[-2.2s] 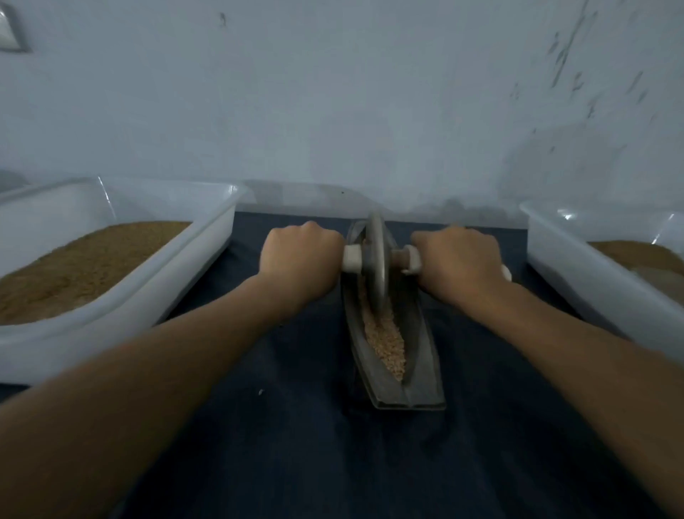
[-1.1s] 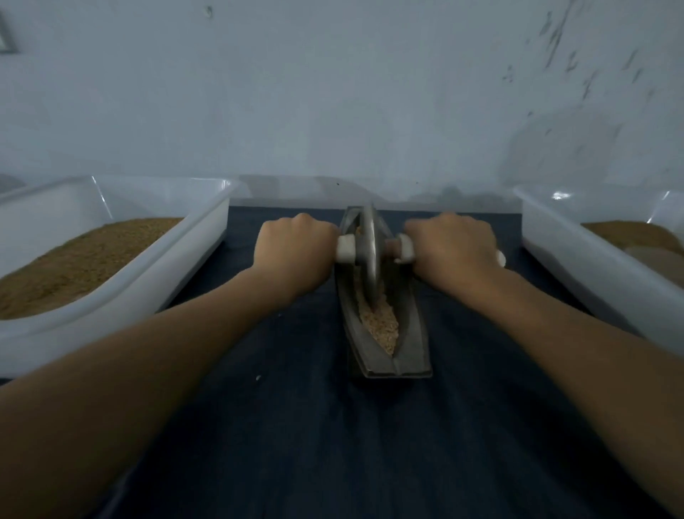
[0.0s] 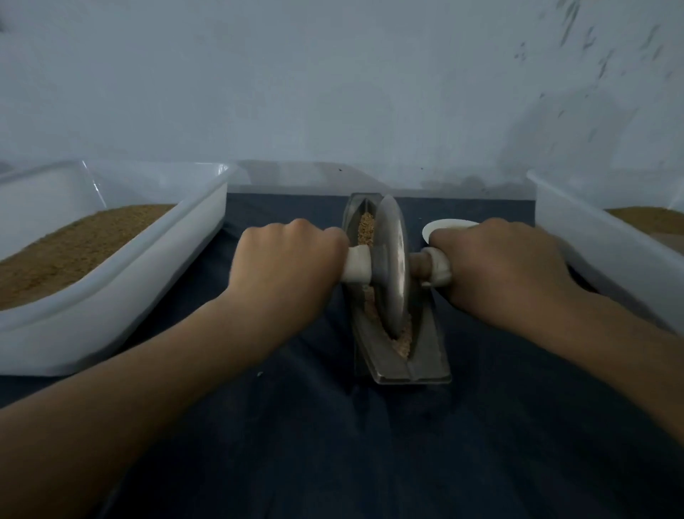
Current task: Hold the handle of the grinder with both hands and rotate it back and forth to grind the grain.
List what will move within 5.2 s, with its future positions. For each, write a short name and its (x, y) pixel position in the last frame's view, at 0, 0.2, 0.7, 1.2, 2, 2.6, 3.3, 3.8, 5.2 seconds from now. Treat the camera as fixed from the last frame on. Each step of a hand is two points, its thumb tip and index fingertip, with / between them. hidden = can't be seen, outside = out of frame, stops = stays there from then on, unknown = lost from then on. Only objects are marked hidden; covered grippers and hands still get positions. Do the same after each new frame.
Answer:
metal grinding wheel with wooden axle handle: (391, 265) (382, 228) (382, 226) (375, 243) (386, 228) (372, 241) (392, 272) (390, 254) (380, 242)
left hand: (302, 267)/(309, 257) (323, 224)/(325, 225) (320, 220)/(324, 221) (313, 236)/(310, 236) (319, 228)/(318, 225) (309, 249)/(304, 249) (303, 280)/(304, 265) (314, 252)/(316, 246) (317, 236)/(317, 234)
right hand: (442, 264)/(454, 259) (422, 241)/(427, 237) (427, 237)/(434, 235) (436, 244)/(444, 238) (433, 244)/(444, 242) (436, 251)/(446, 245) (459, 279)/(477, 271) (447, 276)/(461, 266) (432, 249)/(437, 243)

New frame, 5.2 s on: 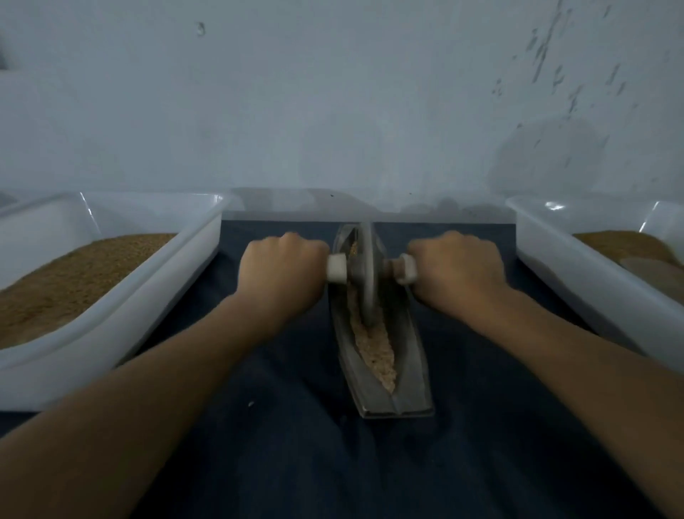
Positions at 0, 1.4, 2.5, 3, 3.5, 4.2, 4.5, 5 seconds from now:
metal grinding wheel with wooden axle handle: (368, 270) (376, 290) (365, 281) (361, 263) (365, 251) (375, 289) (363, 250) (368, 262)
left hand: (308, 265)/(307, 263) (304, 290)/(304, 283) (305, 282)/(304, 280) (308, 268)/(307, 266) (314, 248)/(314, 248) (298, 296)/(299, 286) (311, 249)/(310, 250) (310, 255)/(311, 253)
right hand: (418, 275)/(422, 270) (438, 300)/(447, 291) (424, 283)/(433, 277) (411, 267)/(417, 261) (401, 254)/(409, 250) (431, 296)/(442, 290) (407, 255)/(411, 250) (407, 267)/(415, 265)

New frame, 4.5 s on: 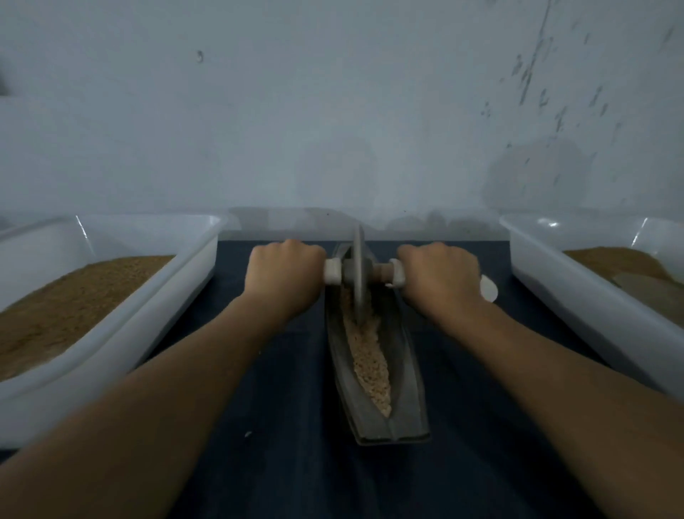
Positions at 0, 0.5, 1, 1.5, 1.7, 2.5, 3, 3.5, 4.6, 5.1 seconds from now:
metal grinding wheel with wooden axle handle: (359, 272) (365, 284) (361, 290) (367, 311) (357, 270) (378, 321) (372, 316) (362, 298) (367, 292) (361, 272)
left hand: (308, 271)/(306, 272) (306, 277)/(308, 276) (298, 294)/(301, 291) (292, 315)/(295, 307) (307, 272)/(309, 271) (290, 322)/(295, 313) (295, 318)/(300, 312) (297, 306)/(299, 303) (305, 291)/(305, 286) (308, 276)/(307, 275)
right hand: (404, 275)/(408, 271) (404, 288)/(412, 286) (408, 293)/(414, 289) (421, 306)/(426, 300) (400, 276)/(405, 273) (433, 319)/(441, 314) (429, 320)/(436, 312) (422, 296)/(426, 293) (420, 293)/(426, 287) (415, 273)/(416, 267)

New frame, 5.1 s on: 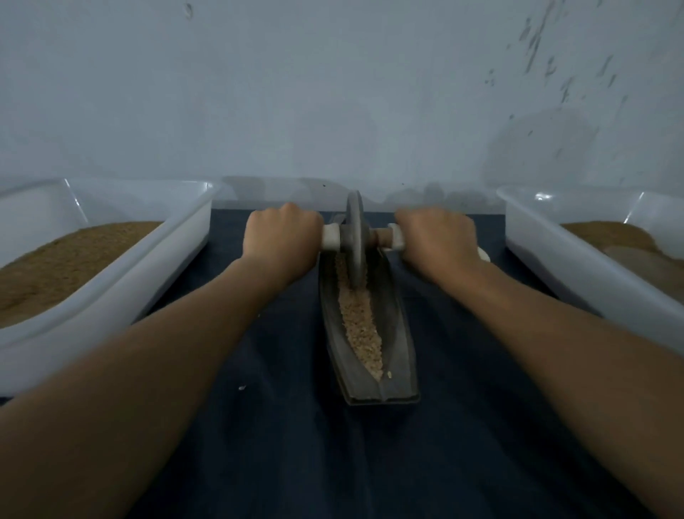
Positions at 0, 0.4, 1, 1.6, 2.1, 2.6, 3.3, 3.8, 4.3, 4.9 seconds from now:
metal grinding wheel with wooden axle handle: (356, 238) (366, 277) (362, 261) (355, 242) (358, 263) (374, 288) (354, 240) (354, 260) (353, 267) (357, 248)
left hand: (302, 240)/(301, 240) (292, 269)/(292, 264) (298, 257)/(299, 254) (302, 240)/(302, 239) (293, 267)/(291, 265) (287, 281)/(289, 273) (306, 236)/(306, 236) (295, 257)/(294, 254) (292, 275)/(292, 270) (300, 246)/(300, 244)
right hand: (410, 240)/(411, 234) (426, 270)/(431, 264) (416, 258)/(421, 253) (411, 247)/(411, 242) (421, 264)/(425, 260) (433, 284)/(440, 276) (406, 249)/(405, 241) (410, 260)/(412, 252) (415, 267)/(421, 261) (406, 259)/(409, 255)

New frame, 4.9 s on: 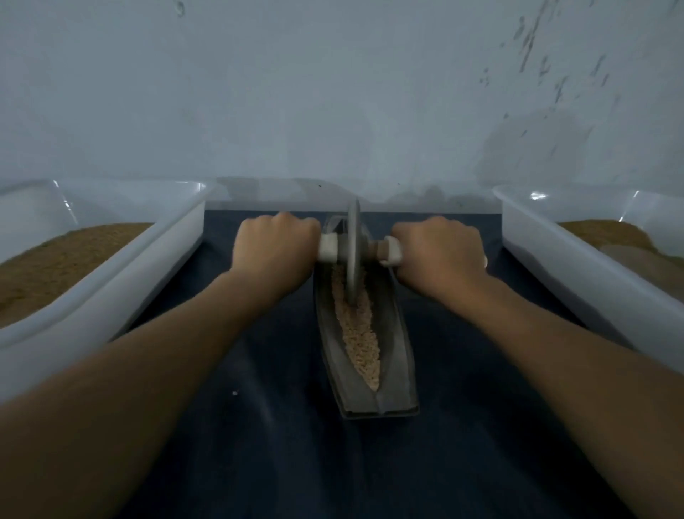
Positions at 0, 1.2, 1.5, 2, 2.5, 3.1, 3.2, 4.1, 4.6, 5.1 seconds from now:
metal grinding wheel with wooden axle handle: (354, 249) (353, 237) (364, 296) (366, 296) (352, 275) (359, 288) (369, 293) (354, 267) (351, 262) (355, 245)
left hand: (296, 248)/(296, 246) (302, 236)/(299, 232) (274, 303)/(272, 294) (277, 304)/(272, 293) (282, 284)/(280, 279) (278, 294)/(277, 286) (277, 291)/(276, 280) (287, 275)/(286, 268) (292, 262)/(289, 261) (298, 245)/(297, 244)
right hand: (403, 260)/(406, 257) (397, 246)/(396, 243) (430, 291)/(447, 286) (429, 290)/(444, 288) (420, 281)/(431, 274) (417, 287)/(433, 282) (423, 291)/(436, 285) (415, 279)/(424, 269) (413, 269)/(420, 264) (407, 259)/(414, 257)

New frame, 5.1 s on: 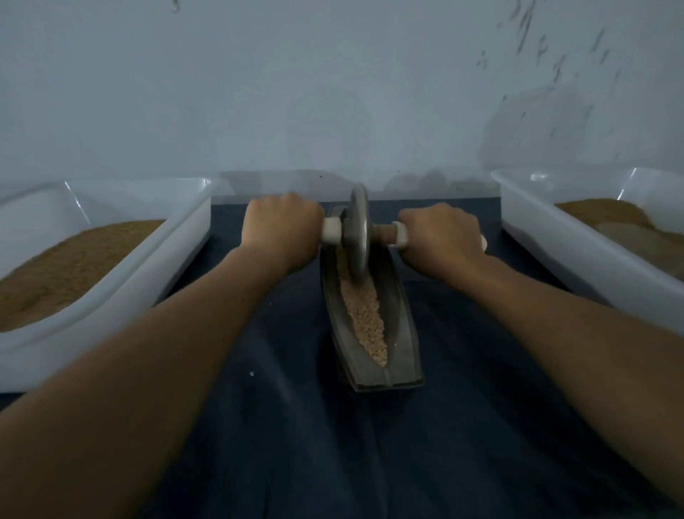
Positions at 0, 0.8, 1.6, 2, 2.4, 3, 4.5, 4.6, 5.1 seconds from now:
metal grinding wheel with wooden axle handle: (358, 232) (370, 284) (355, 229) (372, 277) (364, 272) (368, 278) (359, 265) (365, 277) (363, 269)
left hand: (303, 234)/(302, 233) (287, 288)/(284, 282) (301, 230)/(302, 230) (290, 271)/(292, 265) (291, 275)/(291, 267) (288, 281)/(288, 270) (290, 275)/(285, 268) (281, 285)/(279, 274) (294, 280)/(291, 273)
right hand: (408, 243)/(415, 242) (440, 279)/(453, 273) (411, 235)/(413, 234) (428, 267)/(441, 264) (431, 278)/(442, 266) (426, 270)/(443, 260) (429, 267)/(437, 260) (433, 274)/(444, 267) (418, 276)/(427, 265)

